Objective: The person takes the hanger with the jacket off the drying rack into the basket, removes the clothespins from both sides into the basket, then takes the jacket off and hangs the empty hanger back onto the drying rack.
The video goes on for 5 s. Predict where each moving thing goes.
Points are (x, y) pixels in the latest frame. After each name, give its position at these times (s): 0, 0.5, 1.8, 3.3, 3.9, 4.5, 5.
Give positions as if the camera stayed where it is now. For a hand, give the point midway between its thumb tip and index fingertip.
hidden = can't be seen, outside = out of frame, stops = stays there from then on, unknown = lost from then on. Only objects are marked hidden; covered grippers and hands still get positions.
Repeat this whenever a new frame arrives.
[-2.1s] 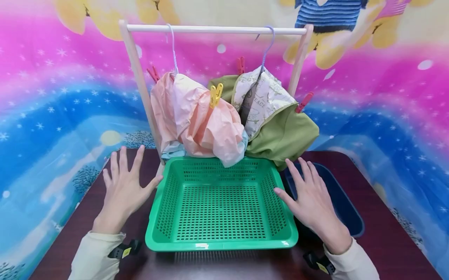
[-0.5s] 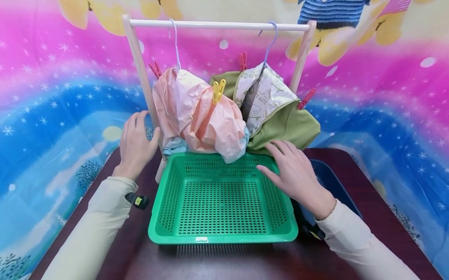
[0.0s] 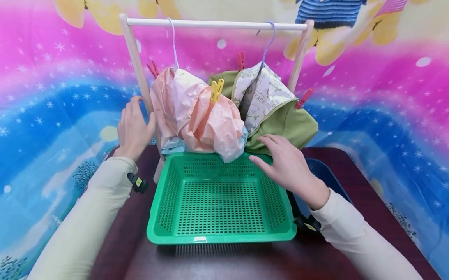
pink jacket: (199, 114) (199, 114) (196, 113) (196, 111) (197, 104) (202, 100) (205, 105)
lavender hanger: (175, 53) (175, 53) (176, 53) (181, 50) (189, 37) (199, 29) (205, 37)
yellow clothespin: (217, 90) (217, 90) (217, 90) (227, 88) (235, 80) (245, 82) (256, 90)
red clothespin: (154, 69) (154, 69) (154, 69) (149, 66) (155, 52) (159, 44) (160, 47)
left hand: (149, 104) (147, 88) (150, 96) stops
right hand: (256, 149) (247, 140) (226, 107) (222, 116) (229, 109) (233, 104) (240, 106)

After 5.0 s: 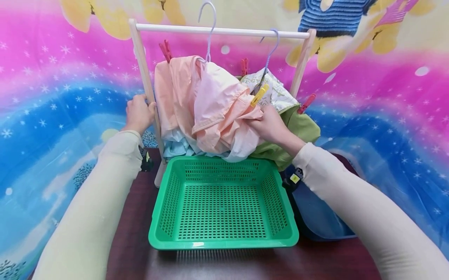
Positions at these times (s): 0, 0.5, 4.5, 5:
pink jacket: (208, 109) (214, 113) (215, 163) (217, 161)
lavender hanger: (210, 43) (223, 51) (238, 146) (237, 142)
yellow clothespin: (260, 95) (272, 104) (291, 165) (292, 163)
red clothespin: (166, 51) (172, 54) (176, 163) (176, 160)
left hand: (154, 98) (154, 98) (173, 150) (170, 179)
right hand: (244, 111) (255, 121) (275, 173) (276, 174)

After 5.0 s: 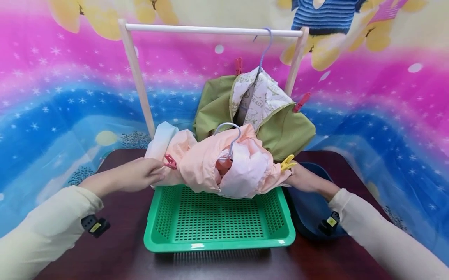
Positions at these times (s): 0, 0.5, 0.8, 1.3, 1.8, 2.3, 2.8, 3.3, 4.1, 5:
lavender hanger: (232, 142) (227, 131) (230, 139) (228, 145) stops
yellow clothespin: (288, 163) (286, 155) (286, 165) (282, 169) (281, 169) (281, 169) (281, 169) (281, 170) (282, 171) (291, 166)
left hand: (164, 181) (163, 180) (164, 183) (164, 183) (170, 185) stops
right hand: (272, 173) (291, 180) (287, 185) (284, 186) (282, 182) (283, 189) (286, 170) (286, 166) (288, 168) (299, 163)

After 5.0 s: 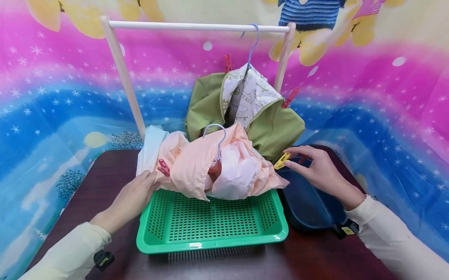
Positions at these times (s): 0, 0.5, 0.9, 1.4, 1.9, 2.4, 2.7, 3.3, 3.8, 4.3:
yellow clothespin: (282, 161) (287, 160) (290, 160) (290, 162) (286, 165) (283, 165) (282, 167) (282, 171) (282, 173) (282, 175)
right hand: (289, 158) (294, 158) (297, 159) (298, 161) (294, 164) (289, 164) (288, 166) (287, 171) (289, 173) (289, 176)

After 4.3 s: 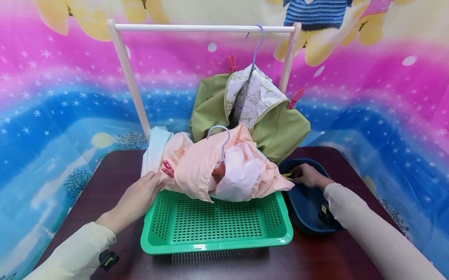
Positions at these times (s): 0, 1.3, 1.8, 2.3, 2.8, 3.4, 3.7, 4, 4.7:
right hand: (294, 178) (301, 168) (302, 165) (292, 164) (284, 164) (263, 168) (252, 176) (243, 180) (219, 183)

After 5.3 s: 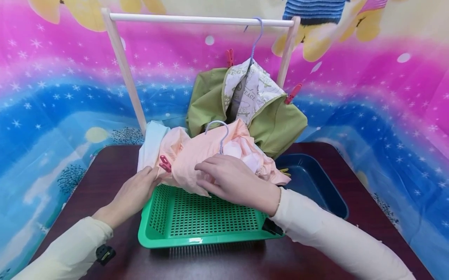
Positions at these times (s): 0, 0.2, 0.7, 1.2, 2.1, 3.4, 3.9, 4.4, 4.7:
red clothespin: (165, 163) (165, 163) (165, 163) (165, 163) (164, 160) (170, 169) (184, 173) (201, 177) (208, 181)
right hand: (198, 178) (193, 177) (177, 178) (164, 168) (164, 169) (168, 175) (184, 178) (201, 181) (210, 183)

